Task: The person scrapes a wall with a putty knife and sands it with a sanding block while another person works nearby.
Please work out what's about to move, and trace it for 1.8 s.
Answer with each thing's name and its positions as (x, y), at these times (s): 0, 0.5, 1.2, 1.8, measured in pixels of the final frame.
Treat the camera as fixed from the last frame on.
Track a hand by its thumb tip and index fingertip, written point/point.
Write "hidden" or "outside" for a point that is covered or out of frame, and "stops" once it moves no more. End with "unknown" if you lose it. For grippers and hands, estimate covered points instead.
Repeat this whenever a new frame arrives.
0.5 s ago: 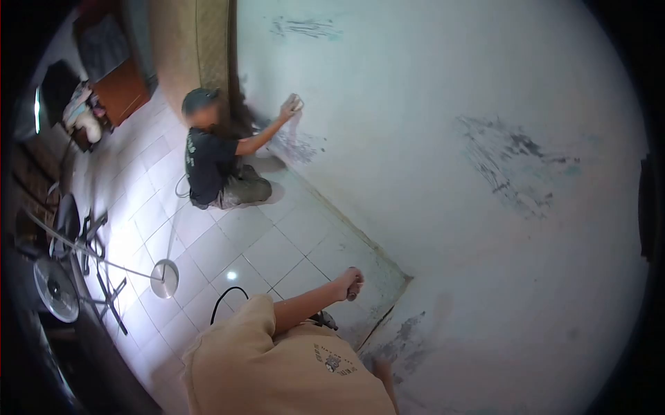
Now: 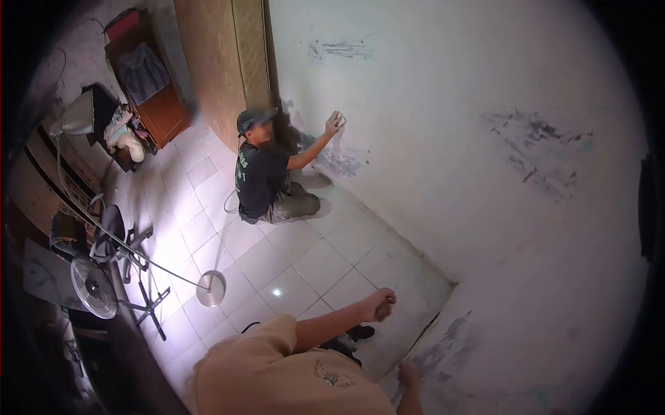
small dark sanding block: (383, 308) (347, 374) (221, 301) (229, 321)
left hand: (395, 295)/(392, 301) (367, 365)/(368, 365) (222, 288)/(222, 291) (228, 307)/(229, 310)
right hand: (396, 367)/(398, 367) (361, 398)/(360, 401) (285, 319)/(287, 319) (350, 365)/(353, 364)

